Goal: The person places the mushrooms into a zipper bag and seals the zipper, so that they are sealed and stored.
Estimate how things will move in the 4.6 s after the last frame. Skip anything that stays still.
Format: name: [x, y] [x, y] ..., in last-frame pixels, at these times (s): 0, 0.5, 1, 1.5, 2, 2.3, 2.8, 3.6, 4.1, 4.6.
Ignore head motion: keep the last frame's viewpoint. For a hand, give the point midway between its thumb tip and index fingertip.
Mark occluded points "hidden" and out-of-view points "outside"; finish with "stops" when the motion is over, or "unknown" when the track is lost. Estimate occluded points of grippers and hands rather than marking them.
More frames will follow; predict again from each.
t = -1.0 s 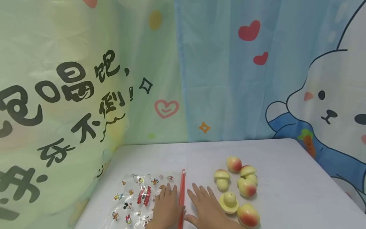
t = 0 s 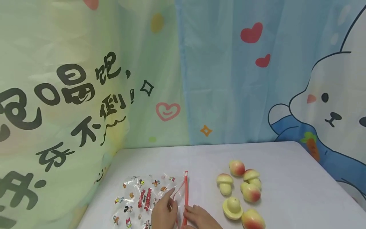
clear cartoon-print zipper bag: [148, 202] [151, 198] [155, 195] [154, 197] stops
yellow toy mushroom with reddish cap: [233, 207] [233, 207] [233, 207] [233, 207] [233, 207] [230, 207] [224, 207] [204, 198] [185, 198] [186, 196]
right hand: [188, 215] [189, 216] [194, 214] [198, 203] [231, 189] [229, 199] [226, 201] [209, 193] [191, 194] [193, 192]

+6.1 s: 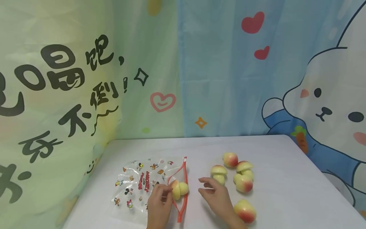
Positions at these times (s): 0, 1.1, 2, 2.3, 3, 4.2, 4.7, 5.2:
yellow toy mushroom with reddish cap: [179, 190] [179, 190] [179, 190] [177, 193] hidden [155, 186] stops
yellow toy mushroom with reddish cap: [245, 211] [239, 214] [198, 193] [192, 194] [181, 191] [176, 196] stops
right hand: [203, 183] [237, 208] [201, 192] [194, 194] [184, 192] [186, 192] [214, 176] [222, 170]

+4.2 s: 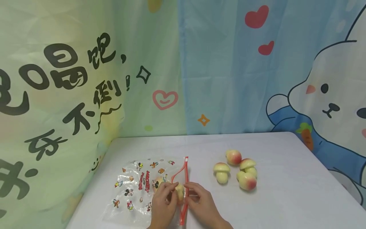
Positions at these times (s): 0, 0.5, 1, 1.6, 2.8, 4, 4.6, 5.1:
yellow toy mushroom with reddish cap: [221, 172] [221, 172] [221, 171] [221, 172] [188, 192] [181, 199] stops
right hand: [189, 189] [217, 173] [225, 168] [224, 170] [193, 189] [184, 195] [183, 194] [209, 177]

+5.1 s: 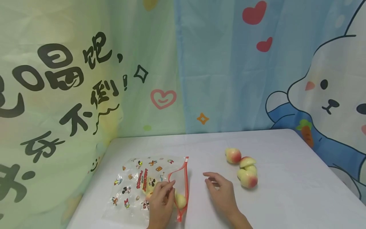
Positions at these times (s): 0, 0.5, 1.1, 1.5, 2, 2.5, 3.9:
yellow toy mushroom with reddish cap: [248, 178] [246, 178] [245, 178] [243, 176] [231, 178] [229, 177] [193, 190]
right hand: [209, 176] [241, 166] [252, 168] [244, 170] [234, 171] [230, 172] [198, 188]

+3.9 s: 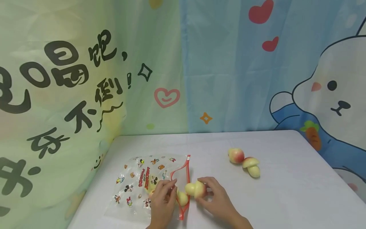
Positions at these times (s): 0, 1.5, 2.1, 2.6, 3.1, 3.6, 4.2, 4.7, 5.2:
yellow toy mushroom with reddish cap: [196, 190] [179, 195] stops
yellow toy mushroom with reddish cap: [252, 167] [252, 167] [252, 167] [251, 166] [251, 165] [252, 167] [215, 177] [195, 191] [186, 198]
right hand: [201, 187] [186, 195] [213, 174] [254, 162] [255, 162] [255, 165] [219, 175] [200, 187] [190, 192]

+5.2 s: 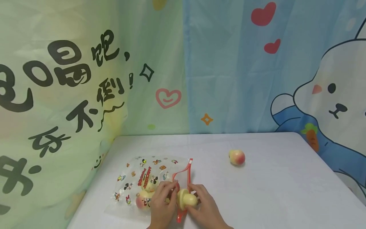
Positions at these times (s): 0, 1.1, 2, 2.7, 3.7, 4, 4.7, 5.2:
yellow toy mushroom with reddish cap: [186, 199] [181, 198] [179, 201] stops
yellow toy mushroom with reddish cap: [237, 157] [237, 157] [237, 157] [235, 157] [231, 159] [220, 167] [199, 186] [191, 193]
right hand: [191, 193] [187, 196] [209, 178] [238, 153] [234, 154] [225, 164] [205, 183] [198, 190]

